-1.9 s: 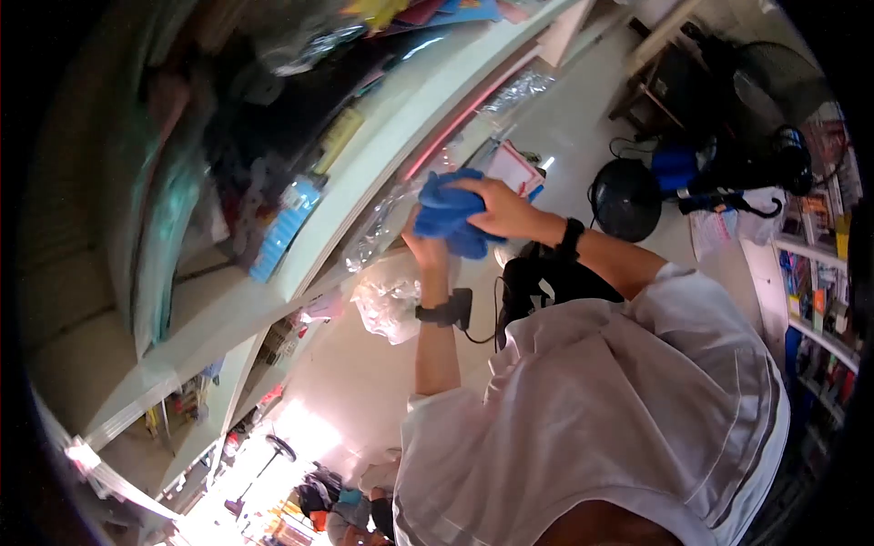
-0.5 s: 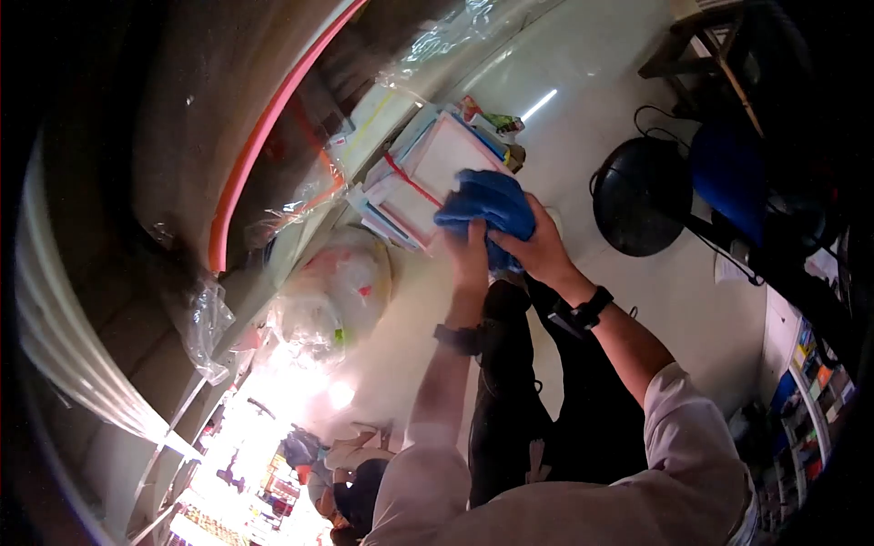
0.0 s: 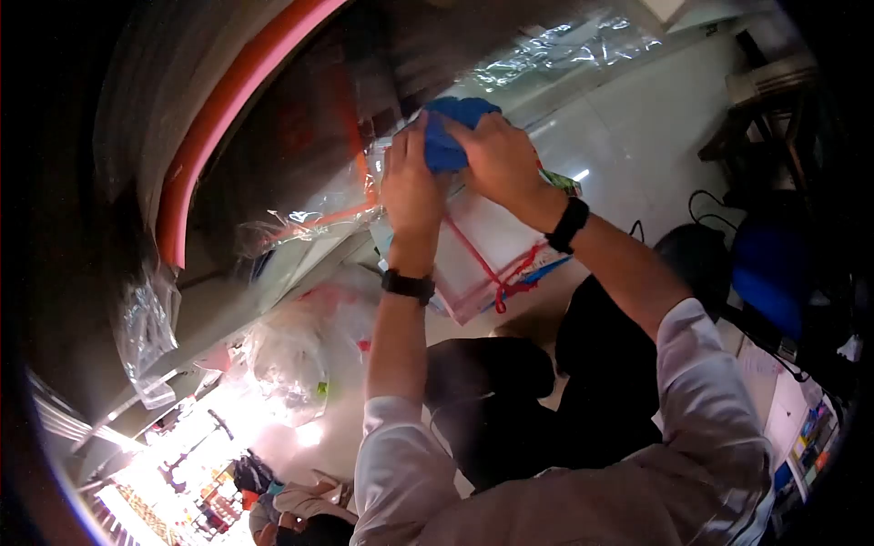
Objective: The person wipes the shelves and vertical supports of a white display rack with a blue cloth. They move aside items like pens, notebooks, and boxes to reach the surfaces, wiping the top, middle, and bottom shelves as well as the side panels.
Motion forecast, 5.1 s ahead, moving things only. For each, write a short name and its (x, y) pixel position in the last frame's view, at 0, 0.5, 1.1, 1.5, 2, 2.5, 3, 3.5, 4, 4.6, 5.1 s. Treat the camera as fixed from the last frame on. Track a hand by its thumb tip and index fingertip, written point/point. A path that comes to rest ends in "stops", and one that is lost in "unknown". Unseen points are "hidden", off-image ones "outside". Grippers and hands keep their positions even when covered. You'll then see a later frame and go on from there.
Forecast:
blue cloth: (453, 130) (456, 137) (595, 165) (621, 106) (625, 73) (569, 99) (562, 104) (603, 91) (630, 74) (568, 108) (497, 150)
left hand: (434, 170)/(420, 114) (441, 174)/(427, 141) (567, 173)/(588, 153) (608, 120)/(630, 109) (619, 92)/(640, 79) (563, 119)/(582, 102) (570, 121)/(576, 116) (594, 105)/(605, 99) (619, 94)/(639, 87) (551, 130)/(567, 110) (486, 177)/(483, 157)
right hand: (461, 163)/(440, 118) (462, 170)/(448, 139) (591, 183)/(604, 157) (599, 126)/(626, 114) (622, 85)/(625, 72) (548, 125)/(573, 91) (544, 126)/(554, 110) (599, 101)/(596, 92) (632, 86)/(624, 73) (560, 113)/(571, 93) (503, 154)/(497, 134)

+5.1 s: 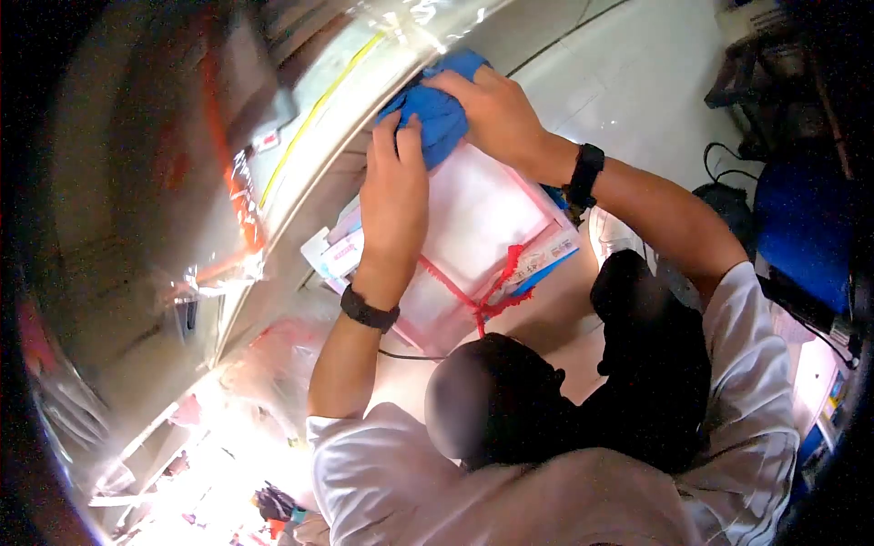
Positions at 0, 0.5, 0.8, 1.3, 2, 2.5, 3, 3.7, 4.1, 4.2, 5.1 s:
blue cloth: (432, 109) (389, 145) (348, 199) (438, 112) (359, 114) (286, 317) (269, 279) (253, 297) (232, 337) (224, 349) (241, 307)
left hand: (421, 153)/(410, 123) (373, 197)/(362, 176) (334, 237)/(323, 219) (419, 166)/(414, 139) (358, 176)/(333, 126) (306, 339)/(272, 325) (285, 298)/(261, 285) (273, 313)/(250, 302) (248, 344)/(231, 341) (237, 351)/(225, 349) (266, 314)/(242, 307)
right hand: (444, 114)/(427, 84) (409, 145)/(370, 140) (366, 191)/(335, 191) (463, 117)/(413, 99) (412, 125)/(347, 109) (308, 312)/(267, 317) (283, 279)/(262, 281) (271, 304)/(261, 300) (256, 336)/(246, 333) (246, 349)/(237, 347) (264, 316)/(259, 309)

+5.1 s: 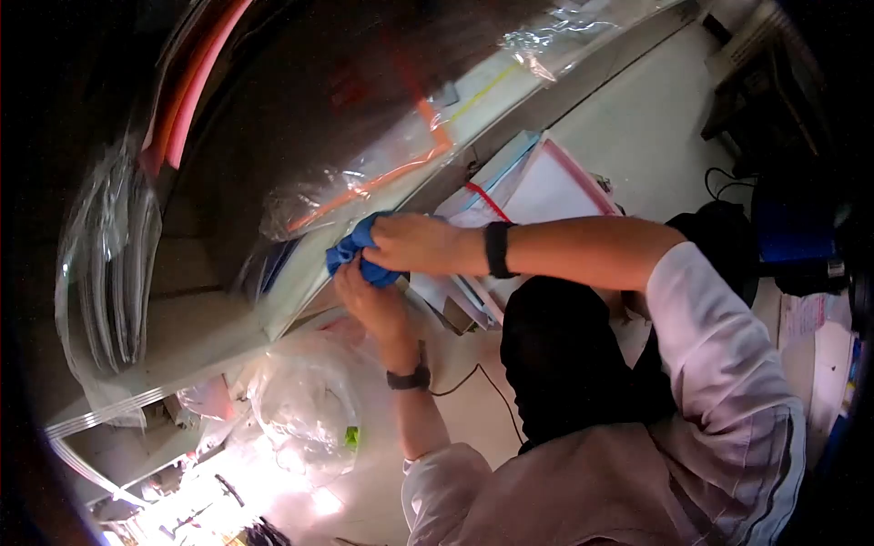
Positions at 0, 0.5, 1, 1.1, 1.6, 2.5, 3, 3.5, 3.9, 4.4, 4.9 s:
blue cloth: (362, 250) (420, 181) (441, 171) (447, 171) (380, 229) (474, 144) (514, 105) (608, 69) hidden hidden hidden
left hand: (380, 265)/(360, 252) (425, 218)/(407, 184) (452, 204)/(433, 167) (453, 205)/(435, 166) (399, 253)/(378, 224) (476, 168)/(474, 129) (517, 132)/(510, 95) (605, 93)/(598, 65) unknown
right hand: (389, 257)/(386, 249) (446, 198)/(421, 185) (470, 187)/(454, 173) (471, 183)/(457, 170) (415, 238)/(401, 226) (502, 162)/(481, 144) (539, 127)/(527, 114) (633, 90)/(611, 61) unknown

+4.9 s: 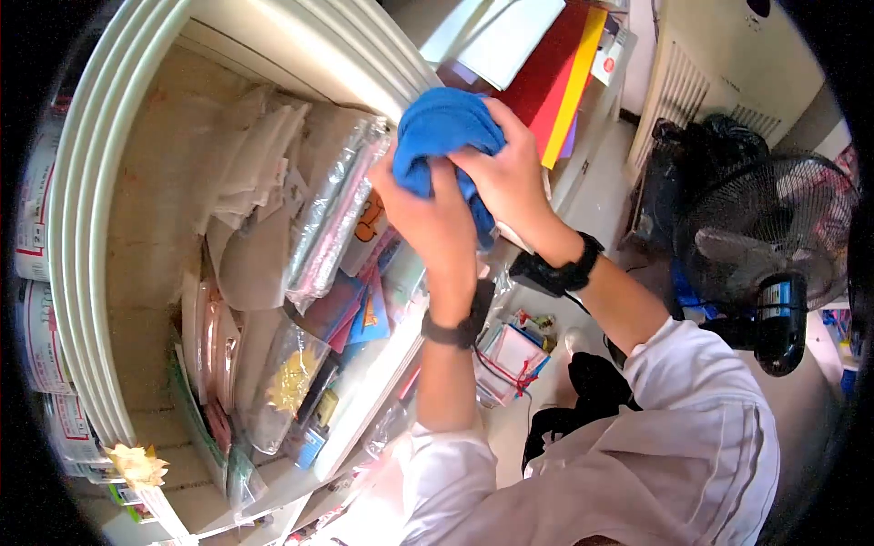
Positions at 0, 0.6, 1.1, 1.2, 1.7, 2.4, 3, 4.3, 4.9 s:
blue cloth: (445, 145) (467, 154) (515, 221) (515, 226) (524, 241) (526, 253) (525, 248) (526, 234) (617, 272)
left hand: (440, 158)/(406, 147) (459, 170)/(435, 160) (519, 229)/(501, 211) (521, 232)/(503, 216) (515, 242)/(507, 246) (515, 257)/(513, 256) (515, 251)/(513, 250) (603, 305)/(600, 278) (632, 351)/(642, 321)
right hand: (448, 152)/(458, 119) (465, 157)/(475, 134) (516, 232)/(519, 213) (516, 235)/(519, 217) (527, 241)/(531, 228) (531, 252)/(533, 239) (532, 247)/(533, 235) (588, 283)/(563, 277) (615, 335)/(602, 325)

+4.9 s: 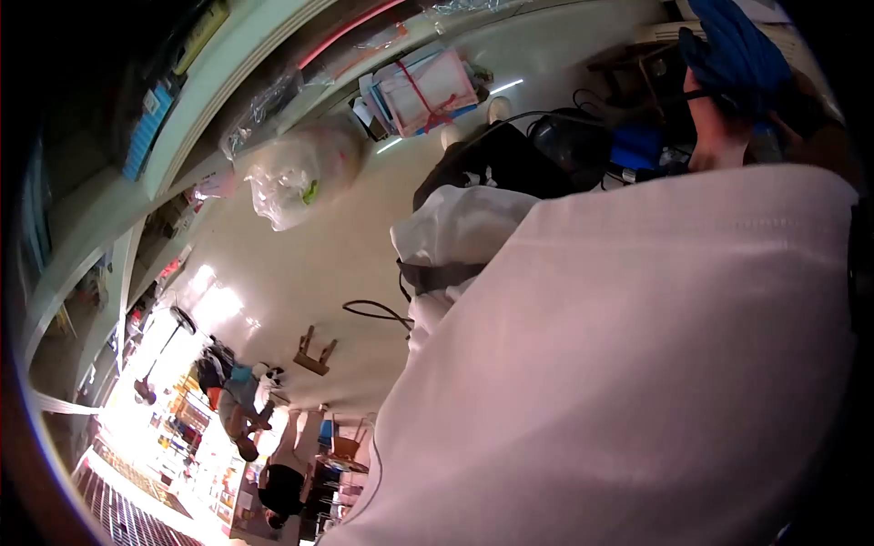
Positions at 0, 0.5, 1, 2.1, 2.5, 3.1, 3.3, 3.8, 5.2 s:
blue cloth: (737, 57) (642, 24) hidden hidden hidden hidden hidden hidden outside
left hand: (708, 124)/(719, 110) (712, 69)/(724, 44) unknown
right hand: (686, 99)/(667, 82) (706, 59)/(691, 42) unknown

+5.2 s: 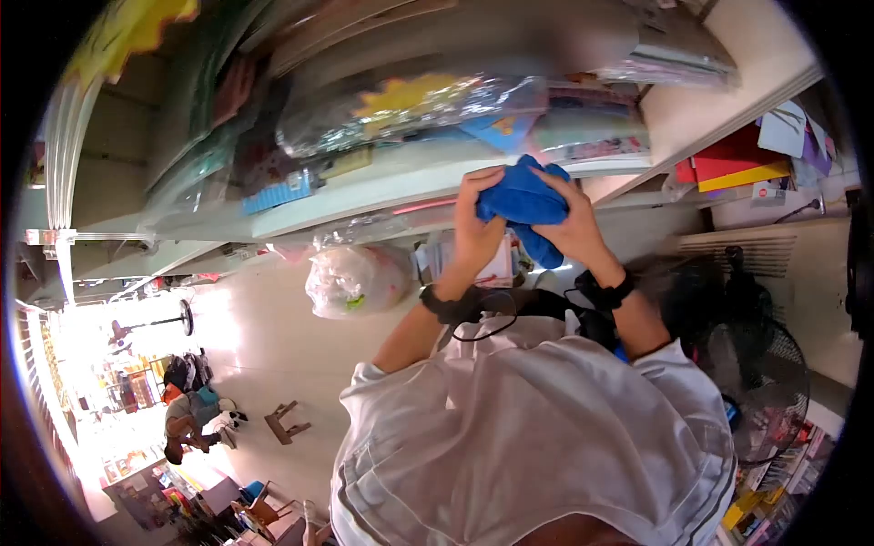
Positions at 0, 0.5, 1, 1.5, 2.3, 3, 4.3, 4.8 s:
blue cloth: (524, 202) (352, 188) (343, 207) (376, 192) (394, 190) (342, 203) (214, 253) (215, 255)
left hand: (501, 207)/(498, 174) (344, 221)/(329, 188) (325, 233)/(323, 205) (355, 215)/(356, 182) (372, 215)/(372, 180) (327, 221)/(322, 193) (217, 257)/(204, 252) (220, 262)/(206, 254)
right hand: (528, 221)/(529, 166) (364, 216)/(335, 187) (345, 227)/(326, 206) (376, 212)/(362, 183) (392, 212)/(380, 182) (336, 221)/(323, 192) (224, 256)/(204, 249) (222, 257)/(203, 250)

